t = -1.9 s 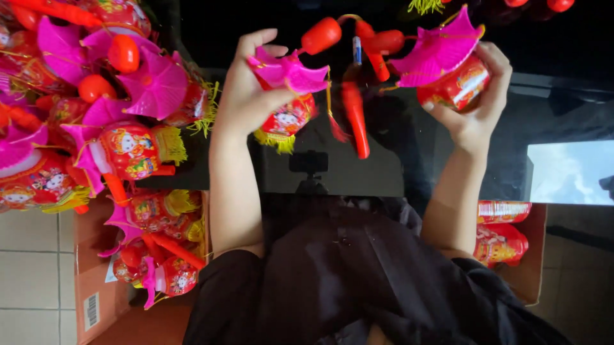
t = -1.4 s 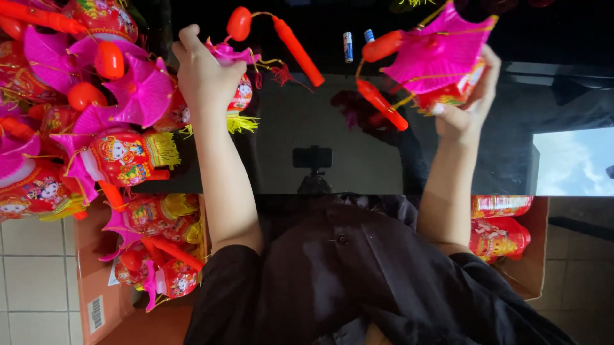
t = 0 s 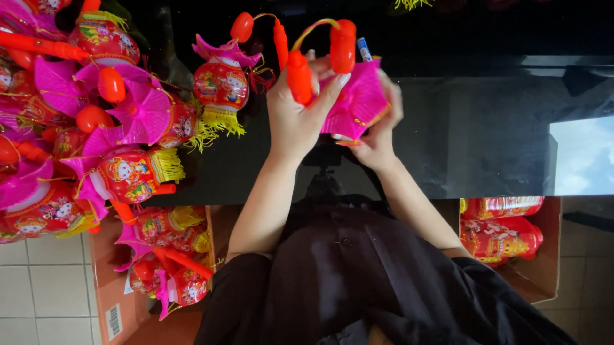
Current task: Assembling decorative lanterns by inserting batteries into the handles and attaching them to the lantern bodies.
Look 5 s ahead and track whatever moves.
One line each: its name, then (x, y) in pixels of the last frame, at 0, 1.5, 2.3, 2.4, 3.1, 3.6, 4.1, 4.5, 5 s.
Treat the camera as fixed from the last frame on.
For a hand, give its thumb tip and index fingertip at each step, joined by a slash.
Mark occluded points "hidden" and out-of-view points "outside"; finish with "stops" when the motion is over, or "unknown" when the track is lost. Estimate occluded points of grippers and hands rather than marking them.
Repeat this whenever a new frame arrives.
red lantern with pink roof: (355, 101) (310, 133) (325, 82) (334, 75) (340, 64) (305, 52) (308, 61) (310, 64) (314, 67)
red lantern handle tube: (299, 79) (250, 79) (266, 58) (277, 60) (300, 72) (281, 78) (285, 86) (281, 85) (285, 90)
left hand: (347, 81)/(338, 67) (291, 96)/(267, 92) (292, 27)/(273, 32) (300, 29)/(293, 20) (339, 82)/(308, 33) (299, 68)/(286, 42) (302, 82)/(292, 54) (303, 84)/(294, 59) (301, 98)/(299, 66)
right hand: (336, 136)/(392, 87) (364, 105)/(358, 99) (351, 112)/(316, 109) (356, 106)/(321, 105) (324, 106)/(334, 109) (331, 128)/(322, 129) (341, 122)/(326, 102) (338, 118)/(324, 118) (343, 118)/(351, 51)

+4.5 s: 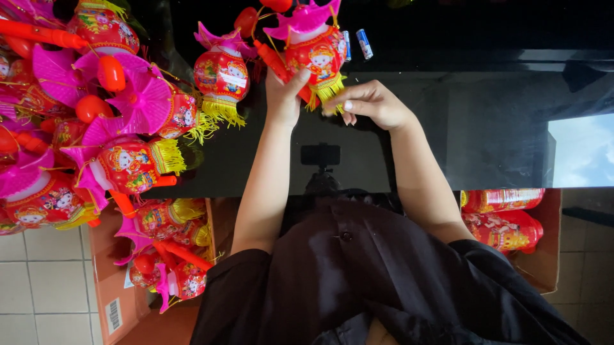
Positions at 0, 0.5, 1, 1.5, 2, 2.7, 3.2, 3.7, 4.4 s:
red lantern with pink roof: (314, 52) (318, 55) (329, 58) (307, 50) (334, 56) (310, 48) (329, 56) (327, 57) (334, 78)
red lantern handle tube: (285, 74) (288, 78) (294, 81) (289, 85) (303, 83) (285, 80) (295, 81) (294, 82) (299, 89)
left hand: (307, 72)/(298, 47) (305, 86)/(303, 54) (316, 87)/(309, 56) (291, 81)/(291, 52) (328, 91)/(317, 56) (302, 77)/(289, 49) (321, 87)/(309, 57) (319, 87)/(306, 58) (316, 100)/(317, 71)
right hand: (342, 107)/(328, 107) (347, 106)/(355, 39) (328, 105)/(335, 99) (333, 117)/(328, 103) (329, 101)/(343, 56) (335, 102)/(331, 115) (328, 105)/(348, 60) (333, 97)/(329, 105) (378, 86)/(355, 74)

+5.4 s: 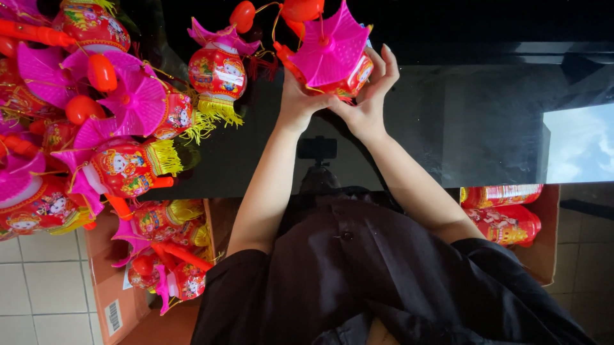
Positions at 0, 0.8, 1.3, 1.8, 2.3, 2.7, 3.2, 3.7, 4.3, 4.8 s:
red lantern with pink roof: (335, 59) (326, 62) (339, 92) (328, 79) (342, 86) (342, 77) (364, 64) (361, 65) (363, 65) (363, 56)
red lantern handle tube: (292, 65) (282, 65) (300, 73) (284, 64) (293, 73) (299, 76) (301, 87) (300, 87) (293, 84) (321, 80)
left hand: (334, 97)/(317, 49) (325, 94)/(308, 56) (324, 123)/(328, 74) (316, 112)/(311, 64) (323, 116)/(327, 67) (328, 95)/(320, 53) (306, 64)/(310, 46) (293, 62)/(307, 75) (283, 66)/(303, 64) (365, 101)/(323, 71)
right hand: (329, 100)/(384, 49) (365, 77)/(364, 79) (368, 80)/(363, 73) (377, 70)/(373, 79) (370, 75)/(364, 71) (345, 104)/(345, 62) (386, 68)/(370, 42) (381, 68)/(365, 48) (390, 65)/(360, 46) (340, 91)/(398, 46)

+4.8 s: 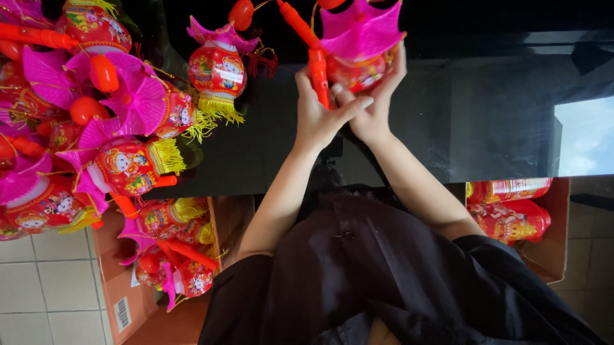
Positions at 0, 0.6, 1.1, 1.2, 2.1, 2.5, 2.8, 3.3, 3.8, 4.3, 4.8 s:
red lantern with pink roof: (360, 53) (337, 75) (310, 74) (316, 70) (277, 68) stops
red lantern handle tube: (319, 79) (303, 96) (352, 88) (368, 91) (375, 81) (374, 83) (367, 75) (366, 76) (372, 75) (371, 76) (371, 82)
left hand: (363, 99)/(321, 69) (329, 93)/(319, 68) (340, 67)/(365, 65) (366, 68)/(384, 59) (355, 58)/(363, 37) (349, 55)/(356, 45) (344, 52)/(349, 44) (342, 51)/(345, 45) stops
right hand: (338, 89)/(396, 42) (344, 101)/(361, 56) (331, 88)/(335, 69) (346, 89)/(346, 80) (378, 97)/(385, 81) (375, 98)/(383, 91) (390, 91)/(384, 105) (387, 92)/(383, 87) (385, 92)/(389, 78) (381, 93)/(387, 81) (377, 97)/(381, 81)

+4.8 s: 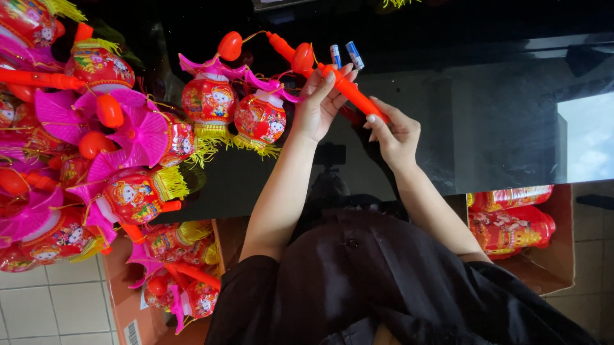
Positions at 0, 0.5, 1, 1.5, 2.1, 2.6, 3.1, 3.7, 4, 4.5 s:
red lantern handle tube: (362, 102) (373, 91) (327, 108) (331, 109) (335, 112) (335, 111) (339, 112) (327, 98) (338, 93) (345, 97)
blue and white battery: (336, 57) (336, 57) (336, 57) (333, 49) (361, 62) (356, 71) (351, 81) hidden hidden hidden
blue and white battery: (354, 55) (354, 55) (354, 52) (354, 50) (354, 48) (354, 52) (367, 71) (324, 64) (339, 59) hidden
left hand: (331, 74)/(334, 68) (330, 80)/(340, 77) (326, 84)/(334, 84) (333, 91)/(326, 90) (339, 96)/(332, 94) (340, 95)/(333, 94) (346, 97)/(339, 95) (311, 72)/(331, 75) (322, 68)/(351, 62) (327, 72)/(336, 64)
right hand: (369, 116)/(372, 100) (373, 112)/(387, 116) (353, 60)/(357, 55) (335, 56)/(334, 45) (363, 51)/(358, 45) (355, 55)/(357, 47) (356, 82)/(364, 54) (329, 107)/(336, 76) (335, 111)/(348, 72) (351, 110)/(351, 92)

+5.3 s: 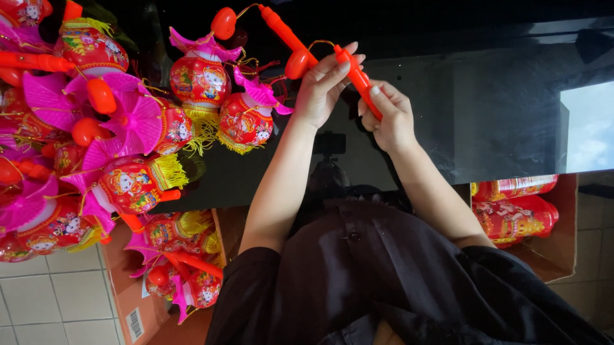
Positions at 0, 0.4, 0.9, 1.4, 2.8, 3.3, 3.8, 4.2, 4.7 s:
red lantern handle tube: (364, 88) (363, 90) (357, 91) (358, 92) (356, 94) (354, 98) stops
left hand: (345, 66)/(353, 46) (346, 70)/(352, 53) (344, 67)/(354, 61) (342, 67)/(355, 60) (345, 68)/(362, 57) (348, 71)/(364, 61) (351, 71)/(368, 60) (349, 74)/(372, 63) (351, 69)/(366, 57)
right hand: (372, 87)/(361, 79) (365, 92)/(367, 97) (351, 97)/(357, 94) (352, 98)/(365, 98) (357, 95)/(351, 93) (356, 95)/(354, 93) (365, 88)/(358, 98) (366, 92)/(343, 100) (357, 91)/(347, 86)

